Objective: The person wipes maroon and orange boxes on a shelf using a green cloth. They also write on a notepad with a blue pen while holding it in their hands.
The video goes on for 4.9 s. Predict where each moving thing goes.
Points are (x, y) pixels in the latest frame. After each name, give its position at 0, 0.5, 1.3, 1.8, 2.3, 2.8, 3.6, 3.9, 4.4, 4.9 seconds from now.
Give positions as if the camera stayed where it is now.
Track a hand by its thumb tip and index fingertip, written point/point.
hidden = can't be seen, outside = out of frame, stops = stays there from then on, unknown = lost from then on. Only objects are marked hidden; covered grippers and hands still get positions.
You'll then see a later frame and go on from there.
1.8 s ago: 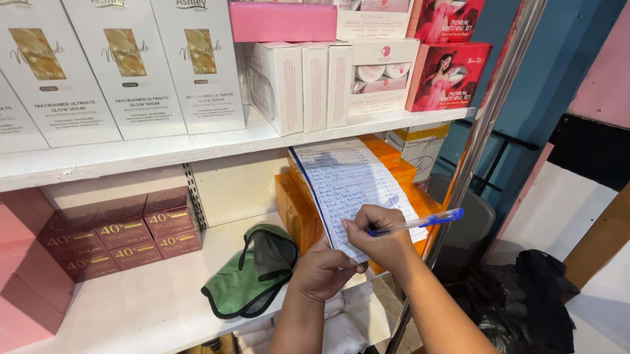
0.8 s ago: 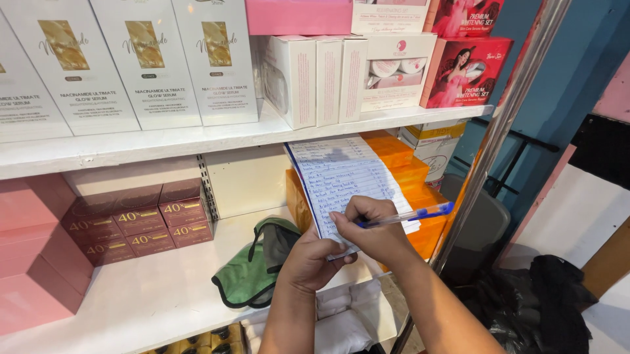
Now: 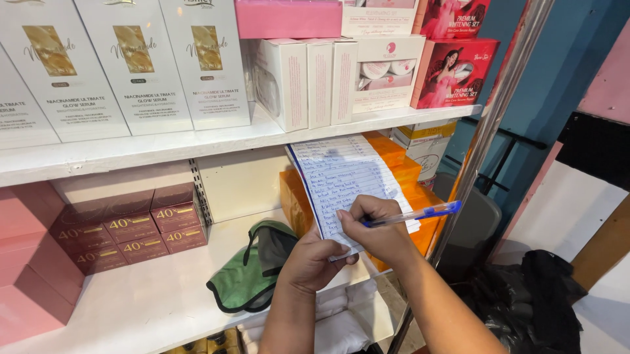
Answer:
blue ballpoint pen: (411, 216) (414, 217) (416, 216) (406, 211) (414, 220) (427, 211) stops
right hand: (340, 216)/(354, 226) (343, 216)/(358, 227) (345, 217)/(361, 228) (359, 199)/(352, 214) (351, 200)/(363, 186) (349, 211)/(367, 221) stops

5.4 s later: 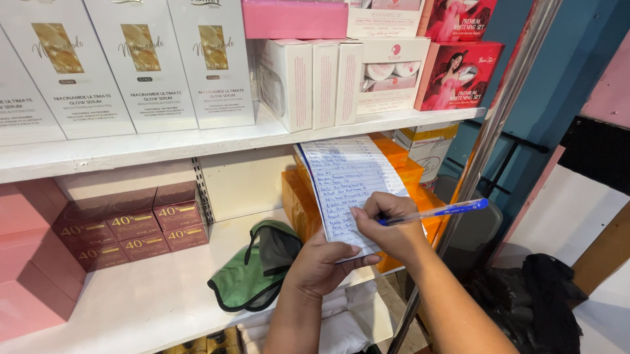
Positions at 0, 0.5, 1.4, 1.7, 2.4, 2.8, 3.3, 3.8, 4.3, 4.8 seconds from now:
spiral notepad with handwriting: (358, 193) (358, 192) (356, 194) (361, 195) (384, 206) (393, 204) (404, 207) (375, 209) (363, 207) (380, 201)
blue ballpoint pen: (429, 213) (430, 213) (451, 211) (434, 232) (480, 230) (493, 245) (540, 256) (482, 264) (483, 256) (508, 232)
left hand: (353, 250)/(364, 215) (354, 252)/(365, 216) (352, 249)/(361, 215) (358, 253)/(368, 217) (352, 262)/(374, 234) (421, 264)/(414, 230) (433, 261)/(434, 236) (408, 258)/(405, 228) (399, 254)/(392, 226) (413, 249)/(413, 224)
right hand: (354, 213)/(369, 223) (355, 213)/(372, 223) (395, 191)/(396, 202) (389, 198)/(392, 184) (428, 202)/(424, 197) (442, 210)/(437, 200) (519, 210)/(492, 197) (436, 226)/(433, 216) (442, 218)/(437, 208) (427, 215)/(440, 232)

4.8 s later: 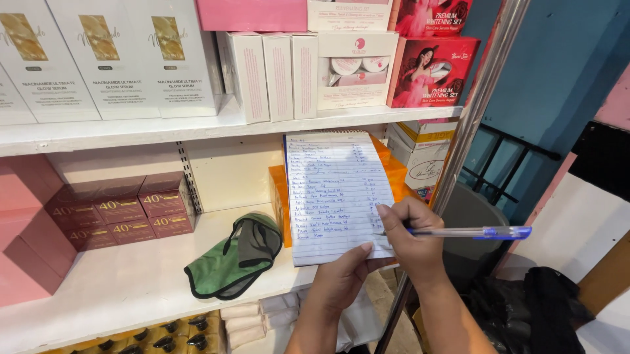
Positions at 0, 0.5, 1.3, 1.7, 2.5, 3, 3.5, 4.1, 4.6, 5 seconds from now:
spiral notepad with handwriting: (341, 196) (363, 185) (384, 191) (391, 196) (349, 192) (342, 194) (347, 194) (362, 198) stops
blue ballpoint pen: (458, 233) (486, 220) (570, 265) (529, 271) (472, 234) (462, 242) (484, 247) (491, 239) (495, 242) (494, 246)
left hand: (367, 245)/(374, 220) (387, 234)/(397, 209) (420, 240)/(425, 215) (425, 247)/(429, 220) (381, 238)/(382, 212) (374, 239)/(374, 211) (381, 239)/(375, 213) (396, 252)/(400, 224) (393, 253)/(398, 229) (394, 254)/(399, 235)
right hand: (382, 211)/(394, 229) (413, 191)/(415, 210) (481, 212)/(481, 221) (456, 220)/(467, 205) (413, 203)/(406, 222) (388, 210)/(396, 223) (435, 194)/(432, 201) (413, 206)/(426, 228) (415, 211)/(429, 233) (416, 215)/(432, 234)

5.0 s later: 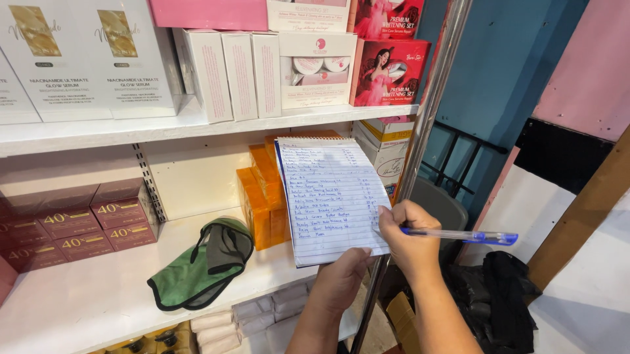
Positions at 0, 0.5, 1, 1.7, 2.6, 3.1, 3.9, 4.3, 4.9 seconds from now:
spiral notepad with handwriting: (333, 199) (336, 196) (333, 191) (334, 192) (339, 192) (334, 192) (346, 190) (336, 186) (315, 180)
blue ballpoint pen: (451, 235) (468, 228) (455, 229) (455, 232) (478, 227) (461, 226) (451, 227) (440, 222) (405, 205)
left hand: (363, 250)/(367, 232) (361, 235)/(368, 213) (360, 235)/(367, 212) (362, 235)/(372, 213) (366, 233)/(374, 212) (361, 235)/(363, 211) (322, 233)/(321, 204) (311, 234)/(316, 193) (294, 219)/(304, 193)
right hand: (381, 211)/(397, 229) (396, 198)/(407, 222) (380, 205)/(397, 225) (382, 207)/(395, 224) (398, 200)/(411, 222) (418, 183)/(400, 192) (390, 200)/(390, 187) (383, 194)/(380, 184) (352, 183)/(354, 174)

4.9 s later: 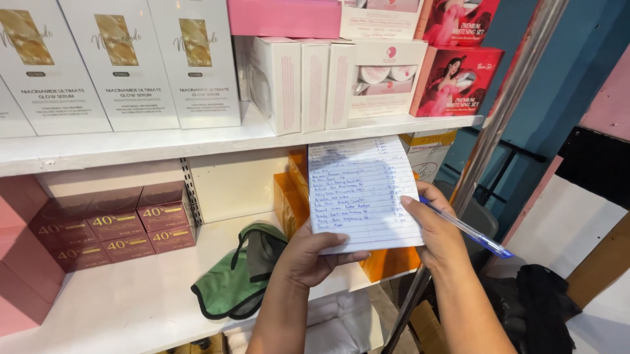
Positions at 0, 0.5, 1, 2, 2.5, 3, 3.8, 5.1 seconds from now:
spiral notepad with handwriting: (362, 194) (345, 195) (337, 192) (344, 194) (341, 194) (338, 195) (341, 194) (369, 231)
blue ballpoint pen: (465, 227) (436, 245) (426, 222) (417, 222) (415, 222) (430, 215) (420, 224) (500, 260)
left hand: (343, 236)/(349, 206) (330, 236)/(338, 203) (327, 241)/(339, 199) (332, 242)/(345, 200) (331, 242)/(344, 202) (331, 237)/(344, 203) (332, 235)/(344, 205) (355, 292)/(359, 251)
right hand: (403, 199)/(404, 189) (413, 196)/(387, 178) (352, 204)/(365, 219) (347, 205)/(362, 220) (347, 205)/(364, 222) (358, 199)/(370, 219) (349, 207)/(364, 223) (450, 266)/(441, 258)

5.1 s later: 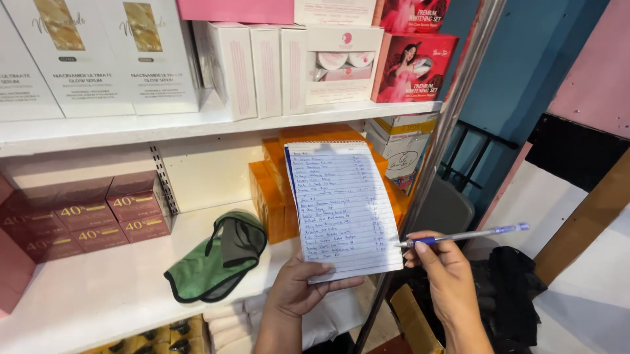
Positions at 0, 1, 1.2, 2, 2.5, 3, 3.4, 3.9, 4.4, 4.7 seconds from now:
spiral notepad with handwriting: (343, 210) (226, 230) (181, 248) (83, 289) (45, 288) (52, 292) stops
blue ballpoint pen: (463, 236) (269, 221) (216, 233) (112, 254) (97, 265) (86, 255) (94, 271) stops
green cloth with black trim: (218, 258) (218, 258) (218, 258) (218, 258) (218, 258) (196, 237) (239, 246) (306, 280) (383, 252) (396, 235)
left hand: (328, 268)/(335, 230) (203, 281)/(218, 236) (163, 284)/(183, 248) (57, 317)/(70, 306) (45, 325)/(50, 295) (154, 276)/(146, 259) (149, 284)/(144, 264) (162, 288)/(136, 256) (277, 250)/(260, 213) (298, 199)/(276, 176)
right hand: (420, 244)/(413, 236) (280, 250)/(277, 250) (233, 257)/(238, 261) (161, 282)/(172, 280) (138, 289)/(158, 281) (181, 266)/(186, 238) (246, 272)/(254, 249) (309, 285)/(317, 273) (399, 246)/(391, 233) (408, 231)/(403, 213)

